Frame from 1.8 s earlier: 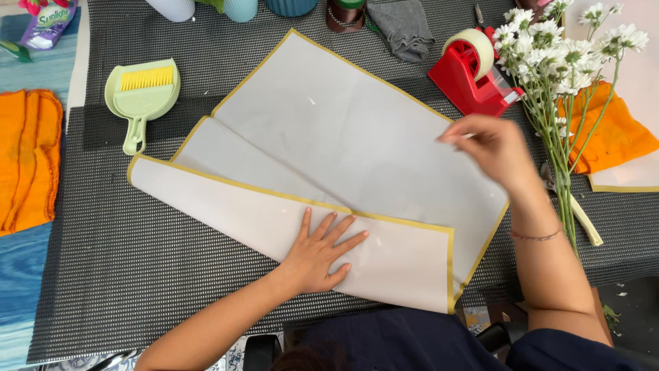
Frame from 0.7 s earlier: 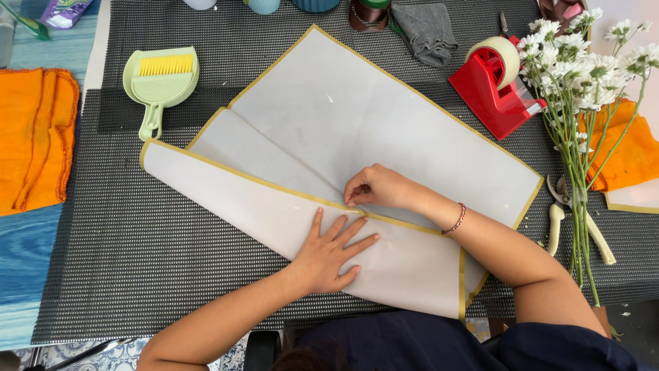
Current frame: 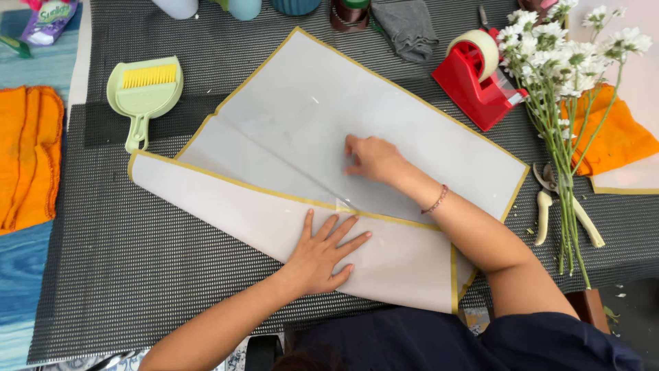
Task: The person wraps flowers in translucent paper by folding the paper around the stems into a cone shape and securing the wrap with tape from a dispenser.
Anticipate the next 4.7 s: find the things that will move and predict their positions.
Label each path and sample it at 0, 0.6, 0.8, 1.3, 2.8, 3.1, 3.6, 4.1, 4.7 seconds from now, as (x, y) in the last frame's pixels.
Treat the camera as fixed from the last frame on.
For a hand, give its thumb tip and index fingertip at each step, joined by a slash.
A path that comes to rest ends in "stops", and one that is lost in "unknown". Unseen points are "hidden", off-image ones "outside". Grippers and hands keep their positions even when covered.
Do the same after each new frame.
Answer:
translucent wrapping paper with gold border: (329, 185) (328, 182) (330, 181) (330, 184) (342, 182) (352, 187) (347, 188) (340, 191) (336, 191)
left hand: (349, 269)/(369, 235) (358, 300)/(366, 225) (360, 308)/(382, 234) (368, 302)/(397, 254) (329, 113)/(326, 93) (369, 148)/(366, 151) (404, 241)/(417, 228) (353, 156)/(342, 128) (340, 151)/(332, 130)
right hand: (350, 176)/(352, 156) (490, 182)/(519, 160) (488, 179)/(516, 157) (490, 175)/(510, 168) (486, 202)/(473, 184) (459, 208)/(447, 191) (432, 245)/(412, 226) (402, 272)/(384, 252) (396, 258)/(391, 216)

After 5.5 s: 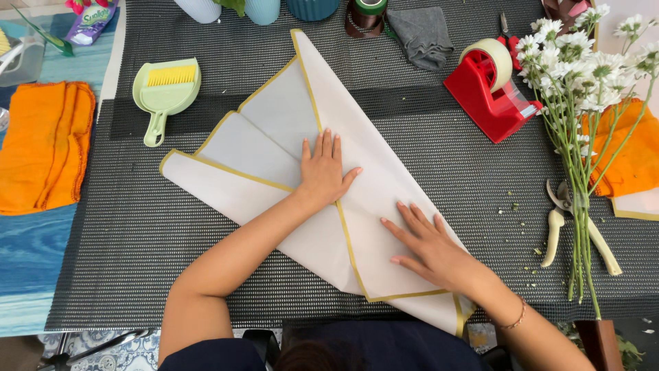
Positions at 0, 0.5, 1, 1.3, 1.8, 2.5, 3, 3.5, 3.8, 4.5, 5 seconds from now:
left hand: (361, 169)/(337, 138) (356, 171)/(328, 143) (361, 179)/(334, 149) (363, 188)/(339, 155) (369, 243)/(351, 208) (377, 264)/(372, 223) stops
right hand: (391, 260)/(385, 223) (376, 258)/(374, 201) (375, 263)/(373, 201) (375, 263)/(373, 201) (373, 262)/(371, 200) (468, 143)/(479, 104) (520, 90)/(525, 108) (536, 93)/(540, 91) (537, 98)/(546, 82) (527, 119)/(532, 103) (534, 120)/(540, 110)

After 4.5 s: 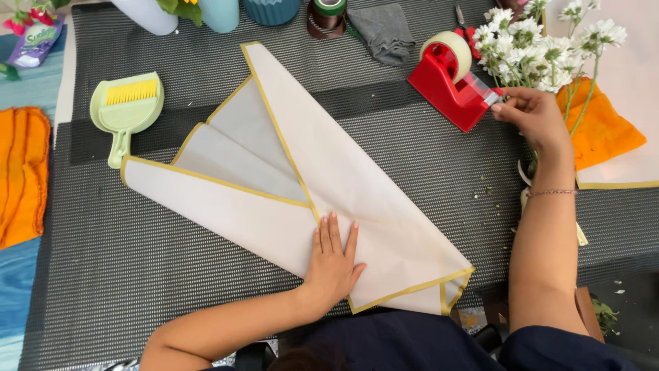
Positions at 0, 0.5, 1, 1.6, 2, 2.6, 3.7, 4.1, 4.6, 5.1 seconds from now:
bunch of white flowers: (530, 82) (530, 82) (530, 82) (530, 82) (530, 82) (530, 82) (614, 75) (502, 106) (245, 170) (251, 170)
left hand: (364, 263)/(355, 223) (364, 262)/(355, 222) (368, 266)/(357, 224) (369, 266)/(358, 225) (369, 266)/(357, 226) (368, 267)/(356, 225) (313, 286)/(333, 256) (331, 280)/(347, 260) (343, 278)/(357, 258) (344, 276)/(357, 258)
right hand: (494, 107)/(497, 91) (500, 107)/(505, 98) (373, 173)/(371, 169) (315, 201)/(312, 196) (313, 200)/(315, 191) (314, 187)/(326, 184) (605, 170)/(614, 180) (506, 212)/(498, 209) (366, 226)/(357, 212) (357, 224)/(354, 213)

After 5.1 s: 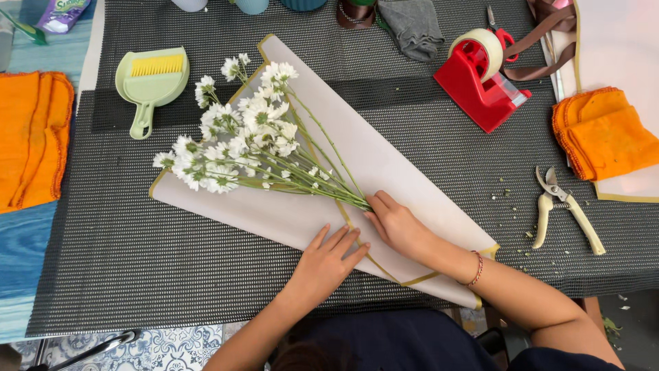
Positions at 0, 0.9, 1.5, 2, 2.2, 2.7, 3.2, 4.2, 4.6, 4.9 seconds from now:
translucent wrapping paper with gold border: (321, 188) (325, 174) (325, 168) (328, 171) (324, 169) (323, 169) (321, 169) (322, 172) stops
left hand: (351, 264)/(366, 247) (357, 221)/(341, 215) (379, 202)/(376, 198) (378, 208)/(375, 209) (369, 211)/(373, 207) (374, 241)/(376, 213) (367, 226)/(370, 213) (372, 212)/(372, 212) (377, 215)/(369, 210) (346, 170)/(348, 162)
right hand: (368, 213)/(365, 203) (429, 243)/(425, 231) (420, 224)/(417, 212) (404, 230)/(397, 222) (401, 228)/(396, 221) (406, 226)/(397, 221) (448, 218)/(448, 213) (383, 238)/(379, 220) (380, 234)/(371, 218) (380, 236)/(366, 221)

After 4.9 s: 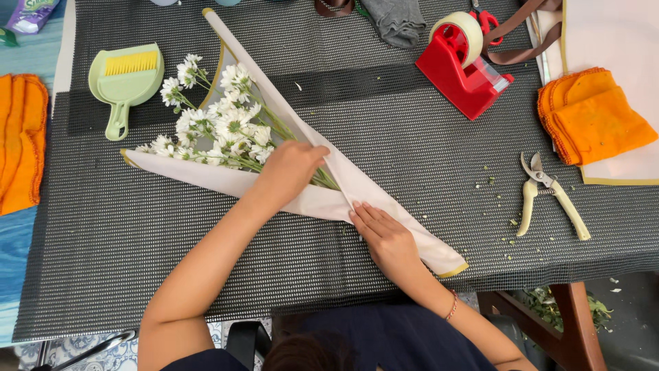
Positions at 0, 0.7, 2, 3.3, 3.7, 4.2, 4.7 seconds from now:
left hand: (327, 163)/(330, 155) (306, 88)/(308, 95) (191, 10)/outside (295, 192)/(296, 181) (280, 197)/(280, 181) (272, 200)/(272, 186) (244, 196)/(247, 196)
right hand: (363, 229)/(348, 214) (368, 232)/(351, 215) (373, 232)/(352, 216) (363, 231)/(352, 214) (364, 228)/(352, 214) (357, 204)/(344, 195) (342, 202)/(337, 195)

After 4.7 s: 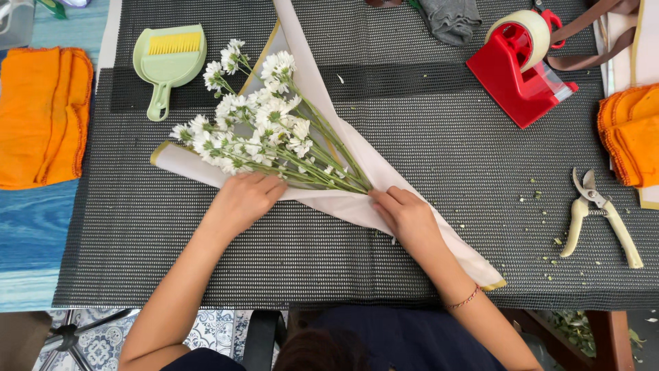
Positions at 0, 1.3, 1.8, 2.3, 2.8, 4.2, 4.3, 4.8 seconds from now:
red tape dispenser: (517, 70) (517, 70) (517, 70) (517, 70) (517, 70) (534, 70) (542, 71) (545, 73)
left hand: (275, 188)/(279, 188) (354, 210)/(373, 188) (354, 212)/(355, 216) (383, 222)/(390, 197) (382, 225)/(387, 209) (389, 263)/(391, 208) stops
right hand: (375, 203)/(370, 196) (381, 200)/(377, 197) (386, 200)/(379, 197) (388, 205)/(398, 201) (393, 217)/(400, 212) (588, 77)/(593, 102) (593, 91)/(594, 109) (596, 100)/(589, 112)

